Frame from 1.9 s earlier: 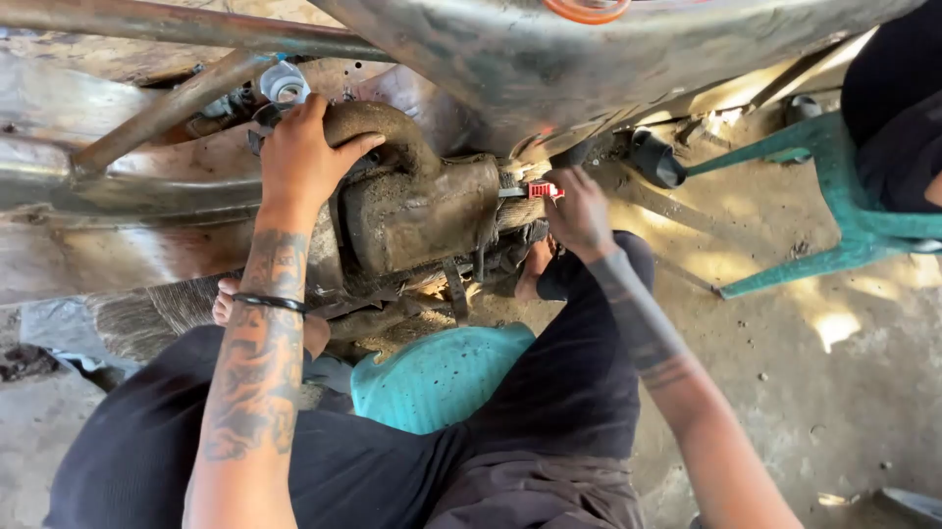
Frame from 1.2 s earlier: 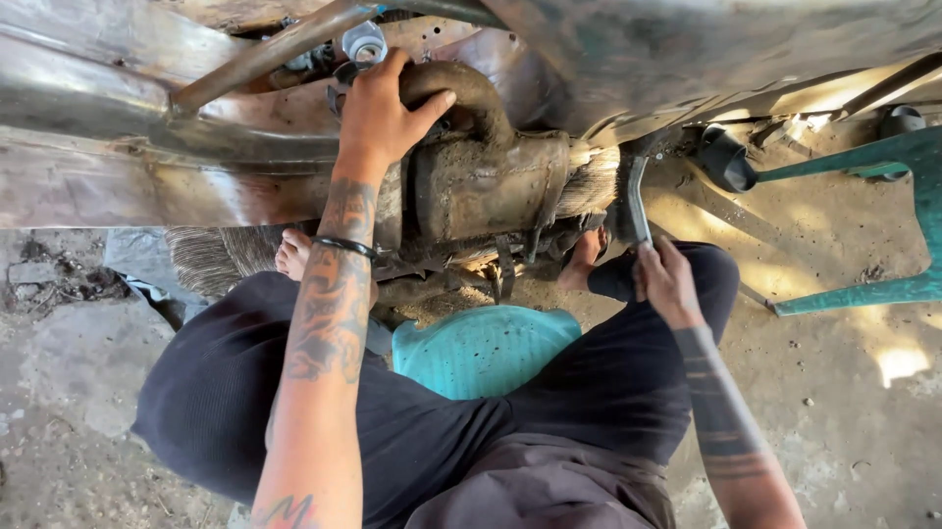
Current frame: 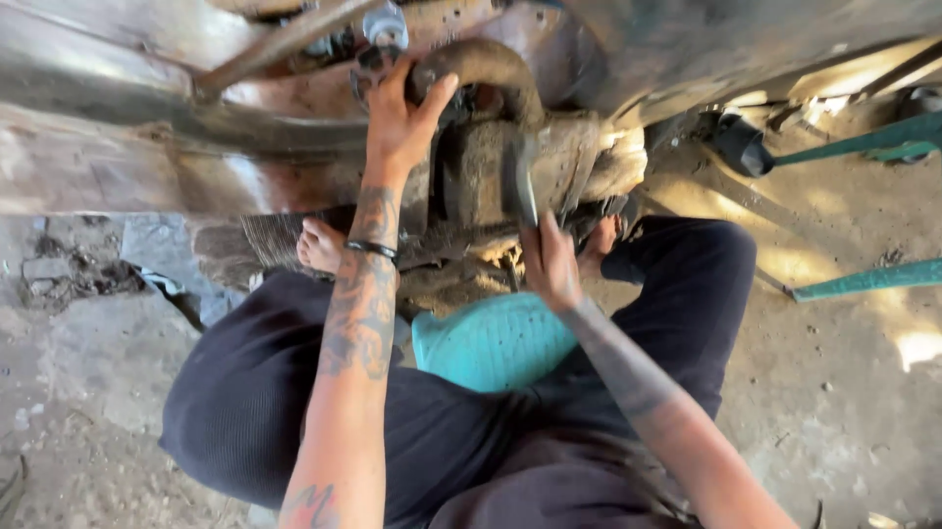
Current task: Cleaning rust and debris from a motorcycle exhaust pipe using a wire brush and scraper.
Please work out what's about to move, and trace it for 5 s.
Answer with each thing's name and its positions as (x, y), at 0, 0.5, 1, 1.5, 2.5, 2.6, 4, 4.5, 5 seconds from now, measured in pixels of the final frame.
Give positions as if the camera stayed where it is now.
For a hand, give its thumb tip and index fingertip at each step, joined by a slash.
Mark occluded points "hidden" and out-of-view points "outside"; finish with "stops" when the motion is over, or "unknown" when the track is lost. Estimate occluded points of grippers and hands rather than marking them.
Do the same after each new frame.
rusty exhaust muffler with curved pipe: (509, 159) (501, 161) (512, 158) (509, 150) (517, 145) stops
wire brush with red handle: (527, 194) (515, 156) (514, 200) (517, 233) (522, 253) (524, 229) (547, 250) (574, 189) (545, 195)
right hand: (528, 229)/(537, 243) (523, 197)/(519, 204) (519, 226)/(517, 210) (521, 253)/(528, 253) (536, 276)/(540, 268) (536, 251)/(541, 251) (552, 275)/(557, 282) (575, 217)/(569, 231) (559, 227)/(551, 233)

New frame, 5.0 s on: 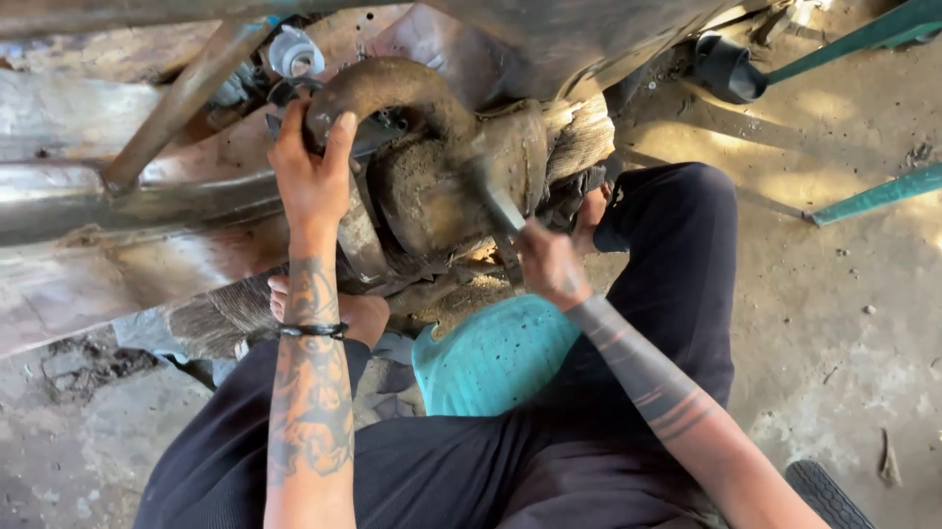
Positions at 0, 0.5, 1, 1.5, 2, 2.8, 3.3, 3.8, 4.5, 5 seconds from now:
wire brush with red handle: (503, 209) (503, 213) (490, 225) (567, 177) (564, 145) (608, 194) (530, 230) (487, 251) (558, 218) (495, 251)
left hand: (347, 116)/(334, 111) (345, 114)/(330, 113) (342, 116)/(331, 113) (348, 125)/(326, 104) (342, 126)/(330, 110) (345, 117)/(331, 115) (349, 121)/(339, 92) (351, 120)/(343, 117) (352, 118)/(340, 119) (346, 122)/(335, 113)
right hand: (525, 239)/(519, 247) (509, 249)/(517, 257) (504, 260)/(513, 262) (565, 207)/(566, 209) (568, 183)/(568, 193) (647, 206)/(654, 203) (573, 228)/(579, 222) (518, 245)/(527, 239) (607, 241)/(617, 240) (542, 256)/(536, 235)

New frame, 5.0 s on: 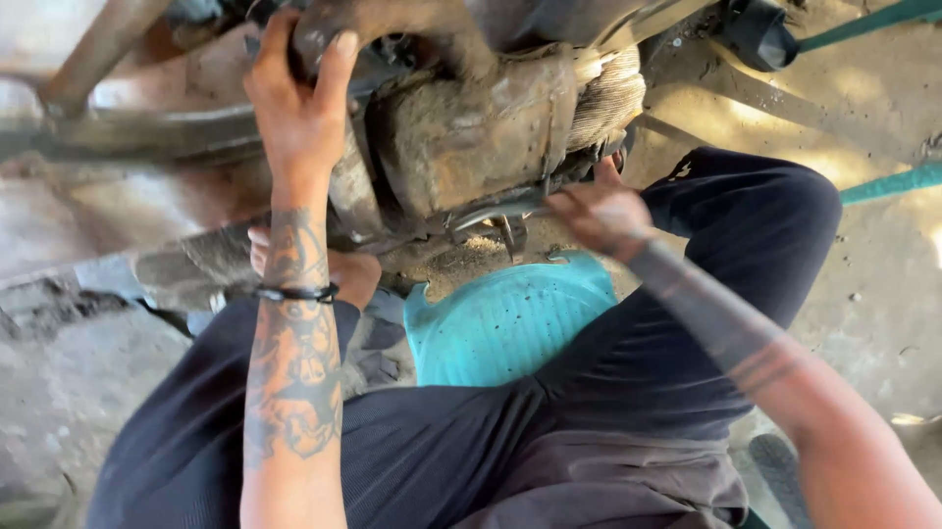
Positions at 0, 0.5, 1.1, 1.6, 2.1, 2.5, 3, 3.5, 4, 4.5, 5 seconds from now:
wire brush with red handle: (503, 210) (459, 219) (482, 215) (474, 213) (584, 173) (655, 158) (554, 179) (458, 206) (490, 195) (558, 164) (678, 139)
right hand: (555, 220)/(550, 196) (510, 212)/(514, 207) (524, 206)/(536, 210) (534, 205)/(546, 205) (625, 179)/(631, 185) (685, 178)/(687, 177) (594, 191)/(603, 180) (514, 197)/(513, 187) (547, 179)/(550, 178) (619, 168)/(617, 172) (714, 149)/(722, 148)

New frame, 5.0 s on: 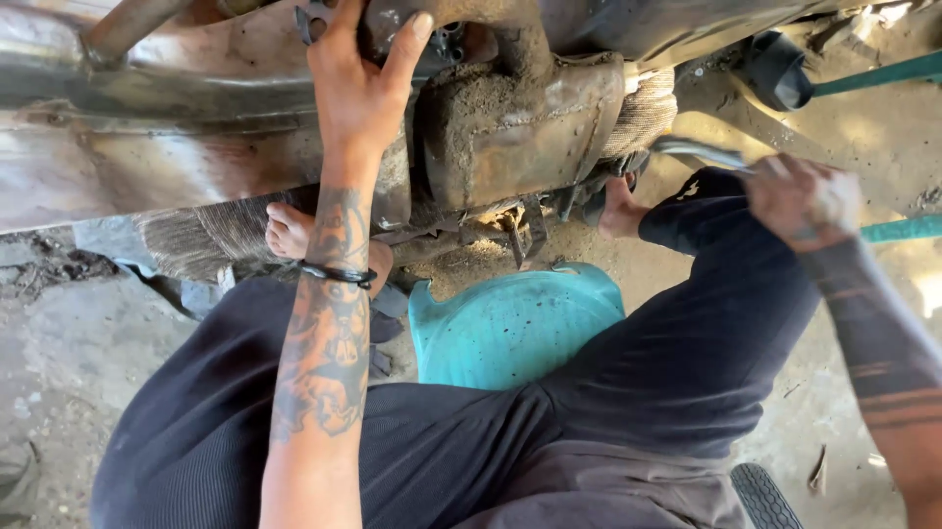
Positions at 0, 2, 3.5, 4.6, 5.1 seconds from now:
wire brush with red handle: (706, 153) (514, 143) (730, 87) (665, 116) (518, 156)
left hand: (423, 12)/outside (429, 7)/outside (419, 11)/outside stops
right hand: (742, 166)/(749, 166) (578, 133)/(591, 136) (761, 107)/(757, 74) (729, 137)/(714, 137) (574, 159)/(573, 153)

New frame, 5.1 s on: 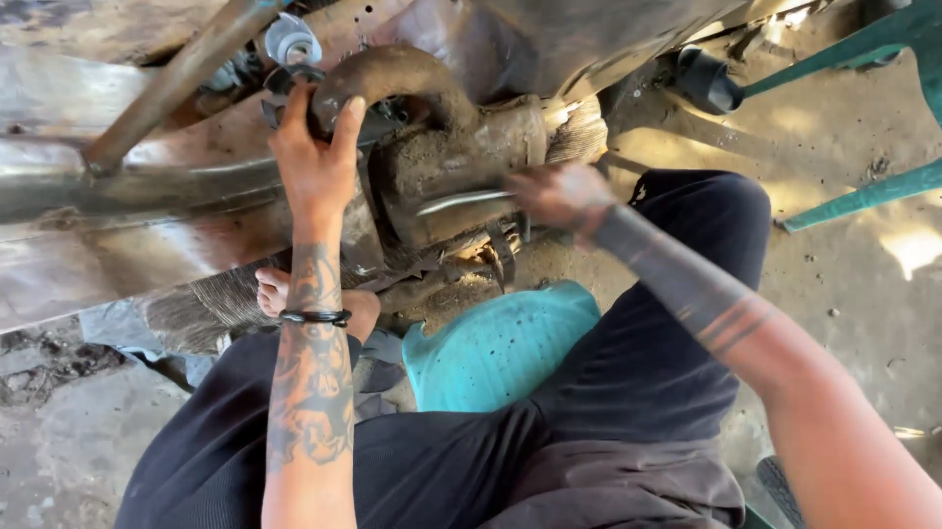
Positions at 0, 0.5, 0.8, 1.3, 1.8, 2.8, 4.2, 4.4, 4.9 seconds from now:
rusty exhaust muffler with curved pipe: (459, 159) (458, 156) (456, 152) (451, 158) (459, 160) (465, 147) (465, 170) (482, 189) (507, 207)
wire brush with red handle: (471, 197) (462, 194) (484, 200) (446, 176) (471, 250) (530, 236) (564, 171) (583, 208) (634, 165)
left hand: (360, 98)/(346, 91) (358, 93)/(342, 92) (358, 95)/(343, 91) (356, 96)/(340, 84) (362, 97)/(347, 85) (357, 88)/(331, 79) (361, 114)/(327, 97) (378, 154)/(341, 129) (447, 239)/(393, 201)
right hand: (520, 192)/(518, 188) (487, 229)/(485, 232) (497, 235)/(507, 244) (471, 228)/(475, 234) (489, 264)/(491, 257) (541, 271)/(547, 271) (568, 202)/(560, 222) (589, 225)/(584, 241) (633, 201)/(626, 220)

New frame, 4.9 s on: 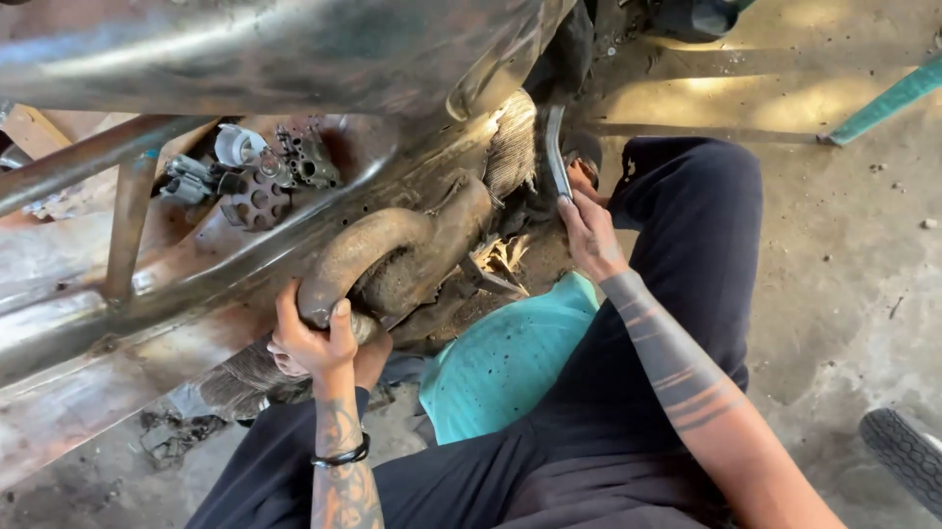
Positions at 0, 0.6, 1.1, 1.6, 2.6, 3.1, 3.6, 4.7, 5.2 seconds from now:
rusty exhaust muffler with curved pipe: (415, 250) (410, 256) (410, 267) (424, 266) (416, 275) (427, 270) (431, 268) (430, 270) (434, 263)
wire brush with red handle: (556, 162) (533, 162) (495, 236) (489, 231) (478, 221) (491, 210) (511, 184) (487, 229) (519, 169)
left hand: (353, 300)/(308, 275) (368, 304)/(324, 287) (393, 355)/(356, 330) (403, 365)/(364, 340) (396, 361)/(363, 344) stops
right hand: (566, 198)/(566, 218) (569, 167)/(568, 157) (531, 219)/(531, 210) (516, 216)/(519, 198) (502, 211)/(522, 200) (512, 198)/(535, 192) (523, 189)/(545, 190) (510, 213)/(530, 200) (527, 188)/(555, 186)

